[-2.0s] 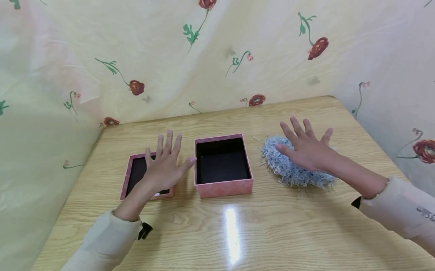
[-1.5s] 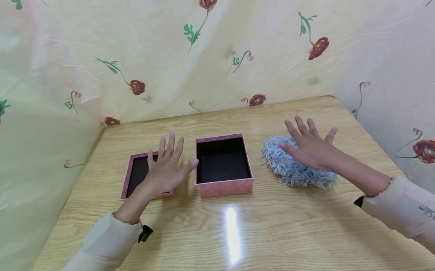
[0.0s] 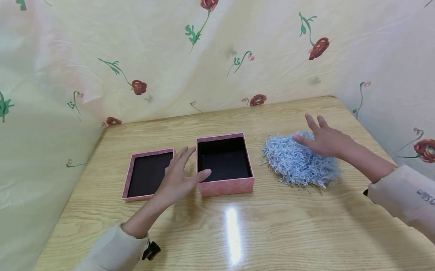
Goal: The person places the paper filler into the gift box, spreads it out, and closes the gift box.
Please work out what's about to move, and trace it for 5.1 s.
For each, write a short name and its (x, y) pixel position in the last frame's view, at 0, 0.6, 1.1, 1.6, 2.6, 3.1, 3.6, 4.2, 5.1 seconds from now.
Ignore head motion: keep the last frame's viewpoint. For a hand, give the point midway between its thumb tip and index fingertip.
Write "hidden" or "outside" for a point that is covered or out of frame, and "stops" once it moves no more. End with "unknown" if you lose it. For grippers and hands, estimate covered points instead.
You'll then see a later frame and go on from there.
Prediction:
light blue shredded paper filler: (300, 160) (300, 160) (300, 160) (300, 161) (299, 163) (300, 163) (300, 163) (306, 156) (311, 144)
right hand: (309, 125) (305, 129) (302, 137) (299, 149) (301, 157) (303, 156) (304, 155) (312, 146) (317, 134)

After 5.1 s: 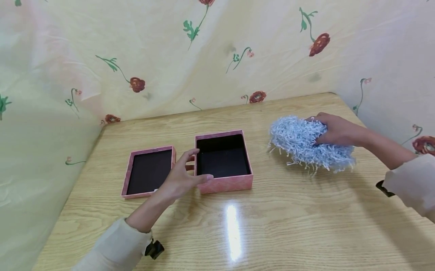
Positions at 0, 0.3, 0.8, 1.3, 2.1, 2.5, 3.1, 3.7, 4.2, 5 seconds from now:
light blue shredded paper filler: (310, 144) (312, 140) (316, 135) (320, 125) (319, 121) (319, 119) (315, 116) (296, 115) (275, 115) (248, 129)
right hand: (316, 133) (317, 129) (323, 123) (328, 112) (329, 108) (328, 107) (322, 104) (303, 102) (283, 102) (255, 117)

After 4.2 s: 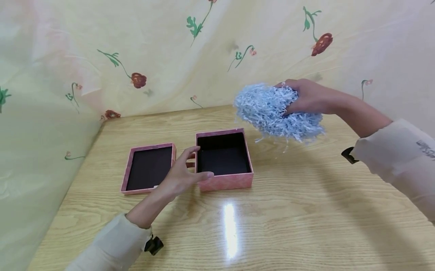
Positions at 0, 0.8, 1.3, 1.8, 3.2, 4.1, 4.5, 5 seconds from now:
light blue shredded paper filler: (277, 114) (250, 127) (239, 137) (226, 150) (217, 158) (214, 157) (214, 157) (218, 157)
right hand: (285, 101) (257, 116) (245, 126) (230, 138) (219, 157) (222, 151) (219, 155) (217, 162)

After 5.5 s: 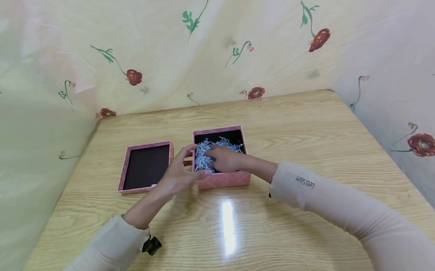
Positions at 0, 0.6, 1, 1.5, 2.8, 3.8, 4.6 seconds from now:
left hand: (210, 157) (210, 158) (210, 158) (210, 157) (179, 150) (134, 154) (133, 168)
right hand: (212, 159) (216, 156) (215, 158) (212, 145) (193, 152) (164, 178) (169, 184)

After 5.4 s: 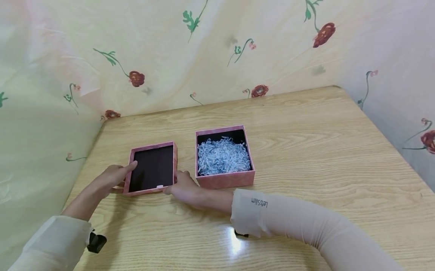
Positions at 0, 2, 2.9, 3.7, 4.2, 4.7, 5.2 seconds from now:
pink gift box lid with bow: (151, 169) (154, 134) (205, 115) (214, 108) (217, 106) (222, 113) (217, 113)
left hand: (137, 167) (136, 135) (188, 122) (196, 118) (188, 109) (190, 115) (190, 117)
right hand: (170, 186) (182, 158) (240, 138) (258, 128) (260, 118) (257, 113) (254, 113)

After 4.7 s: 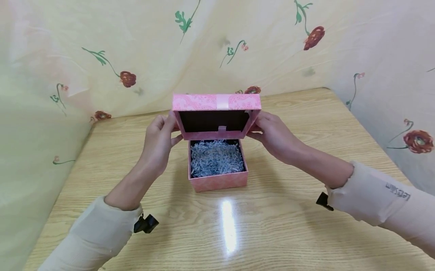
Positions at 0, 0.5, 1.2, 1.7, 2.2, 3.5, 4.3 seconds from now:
pink gift box lid with bow: (216, 116) (212, 116) (213, 126) (215, 128) (216, 137) (216, 150) (217, 153)
left hand: (183, 118) (184, 119) (186, 126) (189, 134) (189, 145) (194, 161) (194, 159)
right hand: (251, 115) (248, 115) (251, 118) (254, 121) (254, 131) (253, 146) (249, 146)

